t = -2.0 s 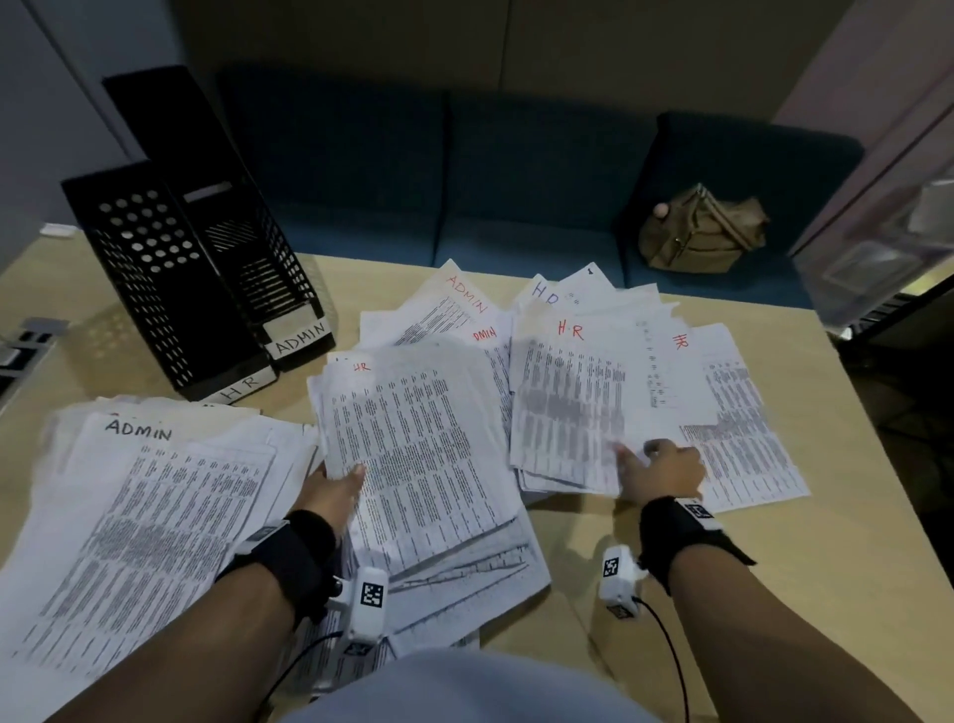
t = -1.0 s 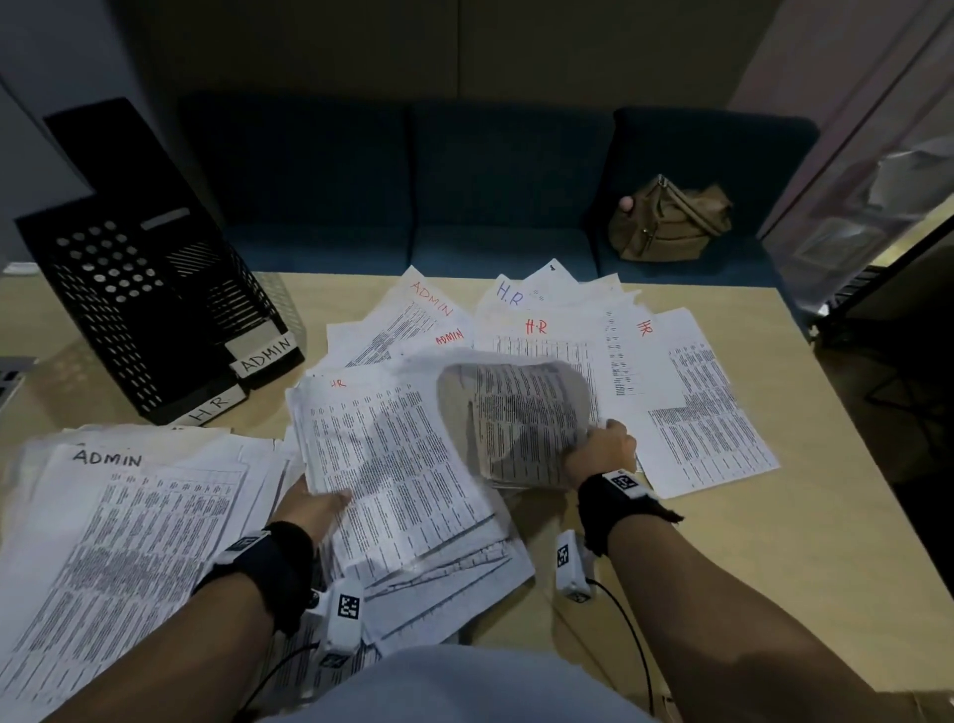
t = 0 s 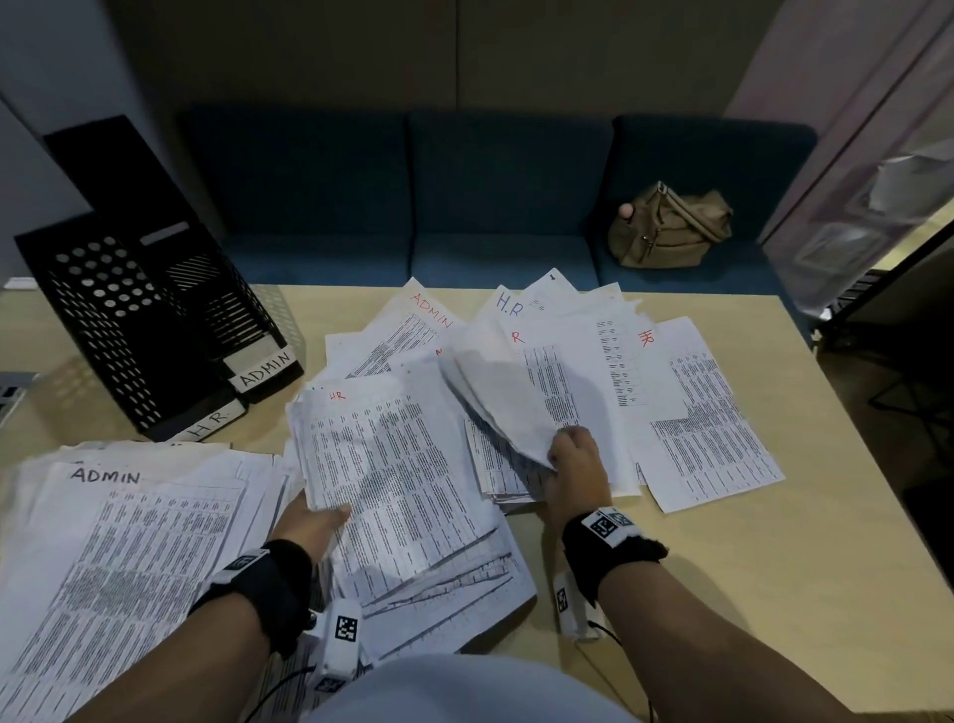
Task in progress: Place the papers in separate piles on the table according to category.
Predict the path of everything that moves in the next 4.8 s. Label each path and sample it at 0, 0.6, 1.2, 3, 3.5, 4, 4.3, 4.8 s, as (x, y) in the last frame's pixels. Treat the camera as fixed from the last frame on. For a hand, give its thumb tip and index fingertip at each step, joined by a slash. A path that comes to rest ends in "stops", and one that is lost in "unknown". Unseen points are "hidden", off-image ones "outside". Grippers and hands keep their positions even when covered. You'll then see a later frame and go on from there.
thick stack of HR papers: (400, 489) (401, 487) (399, 486) (398, 669) stops
printed sheets marked H-R in red: (514, 405) (519, 412) (522, 409) hidden (370, 546) (339, 530) (344, 569) (344, 569)
printed sheets marked ADMIN in red and blue: (447, 360) (447, 360) (447, 360) (447, 360) (447, 360) (497, 421) (556, 430) (556, 435)
right hand: (558, 482)/(551, 468) (576, 453)/(576, 434) (575, 457)/(592, 447) unknown

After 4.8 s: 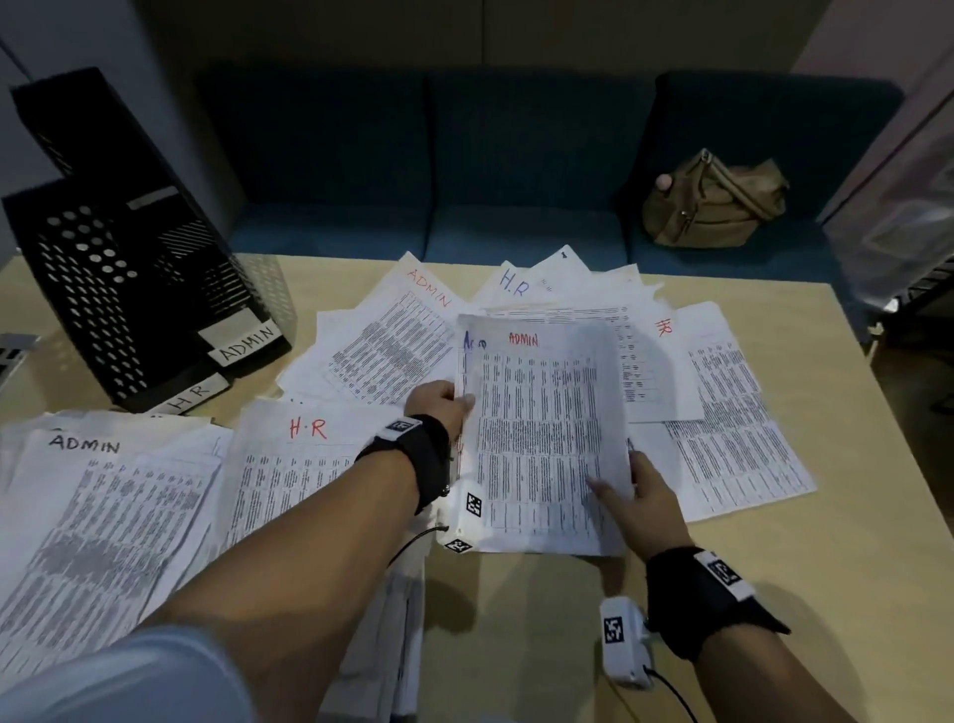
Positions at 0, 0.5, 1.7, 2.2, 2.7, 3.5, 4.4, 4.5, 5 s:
printed sheets marked ADMIN in red and blue: (544, 432) (548, 457) (505, 470) (525, 458) (489, 418) (116, 494) (103, 522) stops
printed sheet marked ADMIN in orange: (388, 340) (388, 340) (399, 337) (422, 284) (430, 318) hidden hidden hidden hidden
printed sheets with small red HR mark: (656, 365) (656, 365) (656, 365) (656, 365) (656, 365) (656, 365) (571, 366) (578, 365) (597, 370)
left hand: (471, 396)/(463, 406) (423, 393)/(418, 393) (377, 383)/(333, 338) (358, 277)/(359, 268) (392, 404)/(398, 390) outside (309, 448)/(306, 432) (399, 494)/(394, 475) (422, 544)/(413, 498)
right hand: (594, 475)/(605, 461) (651, 470)/(647, 433) (569, 425)/(560, 419) (584, 417)/(577, 408) (554, 367)/(553, 361) (336, 528)/(363, 467) (530, 448)/(549, 399) (530, 456)/(553, 405) (523, 423)/(549, 386)

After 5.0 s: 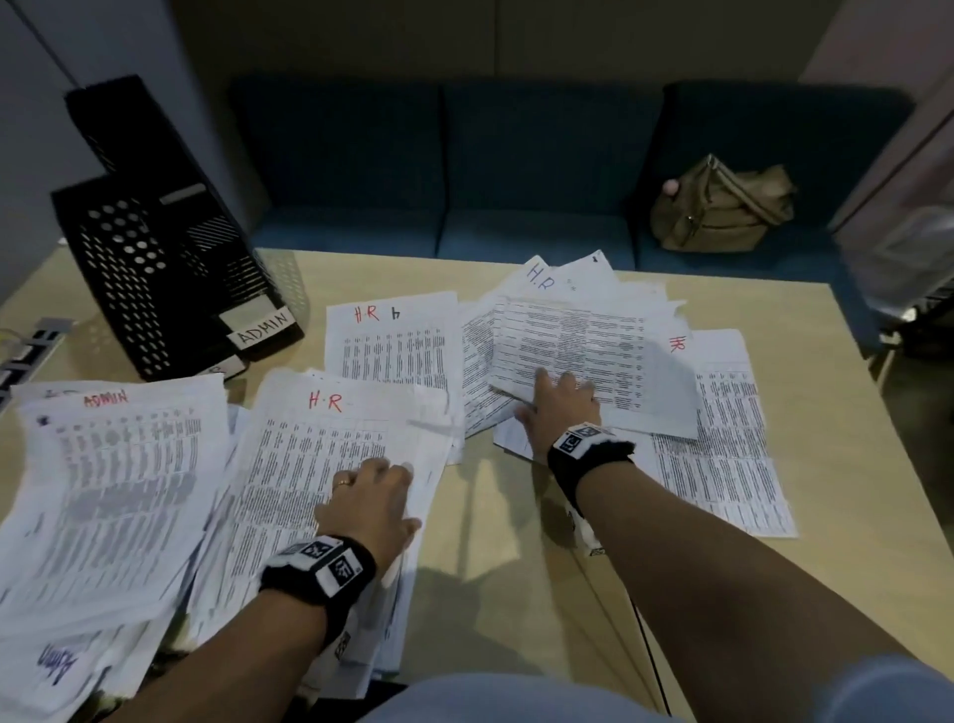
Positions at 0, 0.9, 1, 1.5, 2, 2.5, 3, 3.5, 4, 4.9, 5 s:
printed sheets with small red HR mark: (589, 358) (587, 498) (587, 501) (608, 492) (590, 535) (578, 491) (551, 471) (545, 462) (605, 438) (648, 461) (640, 472)
printed sheet marked H.R. in blue: (499, 335) (499, 335) (499, 335) (499, 335) (499, 335) (532, 394) (561, 348) (543, 336) (658, 324) (676, 354) (651, 371)
printed sheet marked HR b: (395, 346) (395, 346) (395, 346) (395, 346) (395, 346) (395, 346) (413, 356) (418, 350) (487, 233) hidden hidden
printed sheet with slanted red HR mark: hidden (588, 331) (588, 331) (588, 331) (588, 331) (588, 331) (588, 331) (588, 331) (588, 331) (542, 390) (552, 377)
left hand: (419, 518)/(412, 475) (519, 465)/(495, 440) (517, 477)/(500, 451) (479, 470)/(472, 464) (486, 503)/(510, 469) (496, 498)/(508, 489) (374, 359)/(330, 338) (379, 350)/(358, 344) (417, 217)/(428, 194) (509, 397)/(507, 371) (505, 394)/(512, 374)
right hand: (519, 410)/(546, 376) (678, 531)/(643, 502) (677, 509)/(649, 487) (696, 506)/(709, 492) (636, 504)/(649, 477) (606, 445)/(612, 440) (596, 448)/(637, 390) (586, 441)/(600, 443) (667, 412)/(676, 394) (700, 457)/(704, 446) (691, 458)/(694, 446)

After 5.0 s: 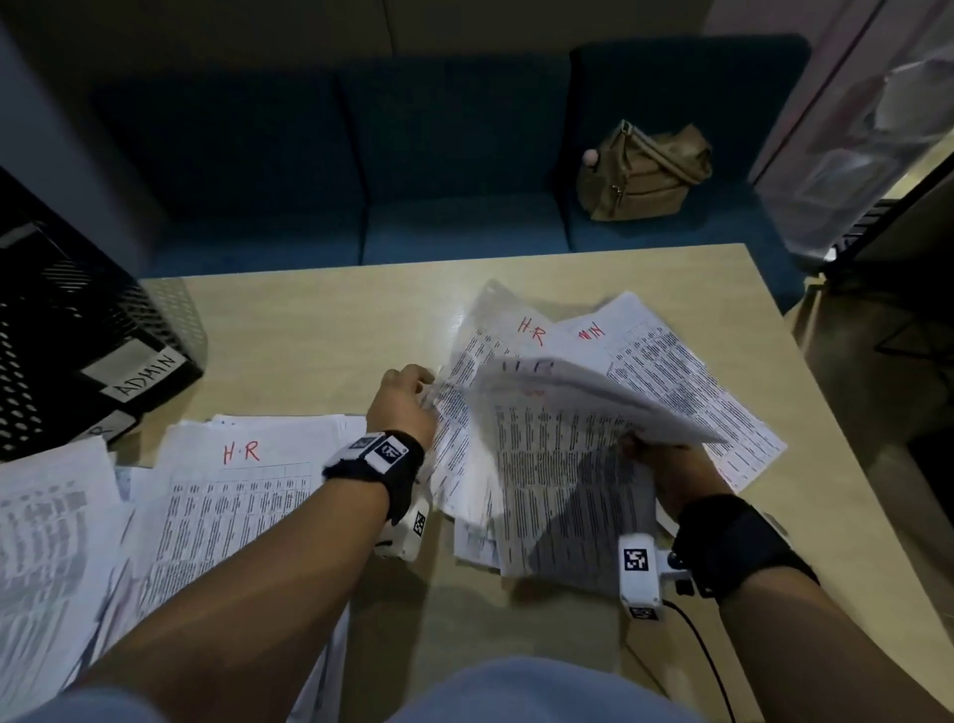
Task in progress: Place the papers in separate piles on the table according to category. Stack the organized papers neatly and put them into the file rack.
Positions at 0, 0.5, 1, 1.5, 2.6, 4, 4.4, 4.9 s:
printed sheets with small red HR mark: (566, 477) (555, 489) (561, 485) (548, 499) (252, 569) (237, 537) stops
printed sheet with slanted red HR mark: (477, 380) (513, 344) hidden hidden hidden hidden hidden hidden
printed sheets marked ADMIN in red: (686, 385) (686, 385) (686, 385) (686, 385) (686, 385) (580, 506) (556, 506) (597, 512)
second bunch of sheets marked ADMIN in red: hidden hidden hidden hidden (531, 450) (482, 520) (466, 501) (458, 490)
left hand: (428, 408)/(433, 384) (450, 448)/(472, 424) (443, 425)/(449, 420) (428, 465)/(432, 454) (167, 576)/(158, 563) (433, 447)/(426, 468) (461, 463)/(456, 458) (427, 428)/(432, 438)
right hand: (623, 446)/(623, 434) (602, 450)/(607, 433) (616, 448)/(622, 424) (616, 452)/(606, 440) (442, 475)/(443, 455) (615, 456)/(630, 443) (588, 446)/(619, 415) (651, 443)/(651, 434)

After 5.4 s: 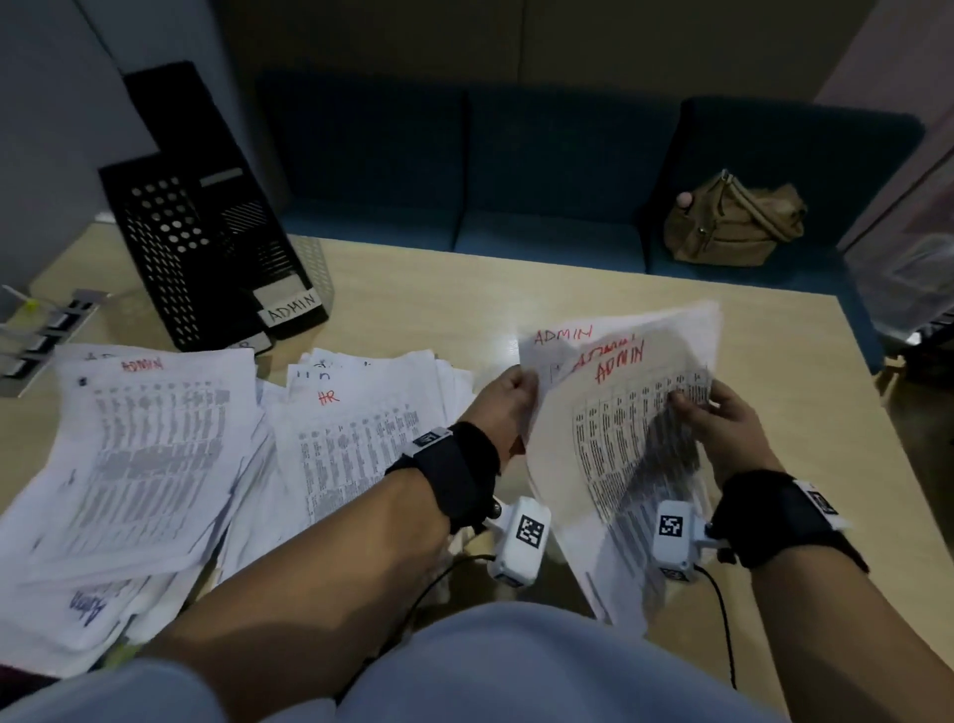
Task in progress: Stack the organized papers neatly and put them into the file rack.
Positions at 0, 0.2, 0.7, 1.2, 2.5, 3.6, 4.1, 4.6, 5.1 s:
thick stack of HR papers: (350, 462) (350, 462) (350, 462) (324, 471) (357, 342) (324, 309) (306, 303) (302, 304) (335, 333)
printed sheets with small red HR mark: (358, 444) (358, 444) (358, 444) (327, 466) hidden hidden hidden hidden hidden
printed sheets marked ADMIN in red: (619, 455) (546, 425) (233, 409) (154, 508) (80, 447) stops
second bunch of sheets marked ADMIN in red: (555, 358) (484, 319) hidden hidden hidden hidden hidden hidden hidden
left hand: (541, 385)/(555, 382) (445, 336)/(470, 359) (158, 399)/(159, 393) (110, 475)/(44, 460) (328, 331)/(324, 304) (318, 310)/(329, 274) (316, 330)/(326, 293) (306, 294)/(337, 285) (324, 309)/(320, 278)
right hand: (666, 388)/(672, 380) (587, 364)/(594, 371) (380, 378)/(422, 363) (378, 461)/(426, 453) (450, 360)/(465, 321) (480, 268)/(504, 266) (400, 290)/(448, 237) (389, 303)/(435, 246) (413, 316)/(471, 279)

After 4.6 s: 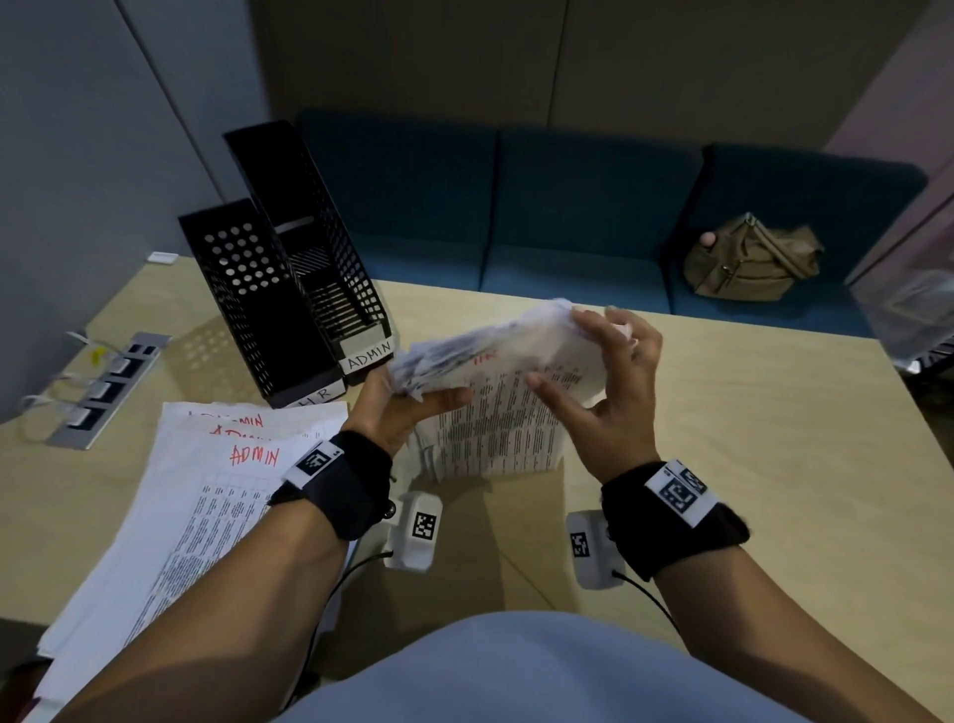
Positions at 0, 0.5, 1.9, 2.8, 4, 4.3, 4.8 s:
thick stack of HR papers: (499, 388) (504, 407) (492, 374) (491, 378) (213, 233) (256, 286) (228, 298)
left hand: (460, 364)/(463, 347) (455, 372)/(448, 341) (454, 377)/(427, 332) (459, 392)/(447, 357) (253, 367)/(252, 340) (254, 367)/(255, 347) (191, 418)/(145, 406)
right hand: (539, 373)/(580, 317) (548, 381)/(583, 339) (548, 344)/(563, 345) (524, 377)/(541, 351) (250, 283)/(240, 252) (255, 307)/(244, 325) (259, 332)/(300, 309)

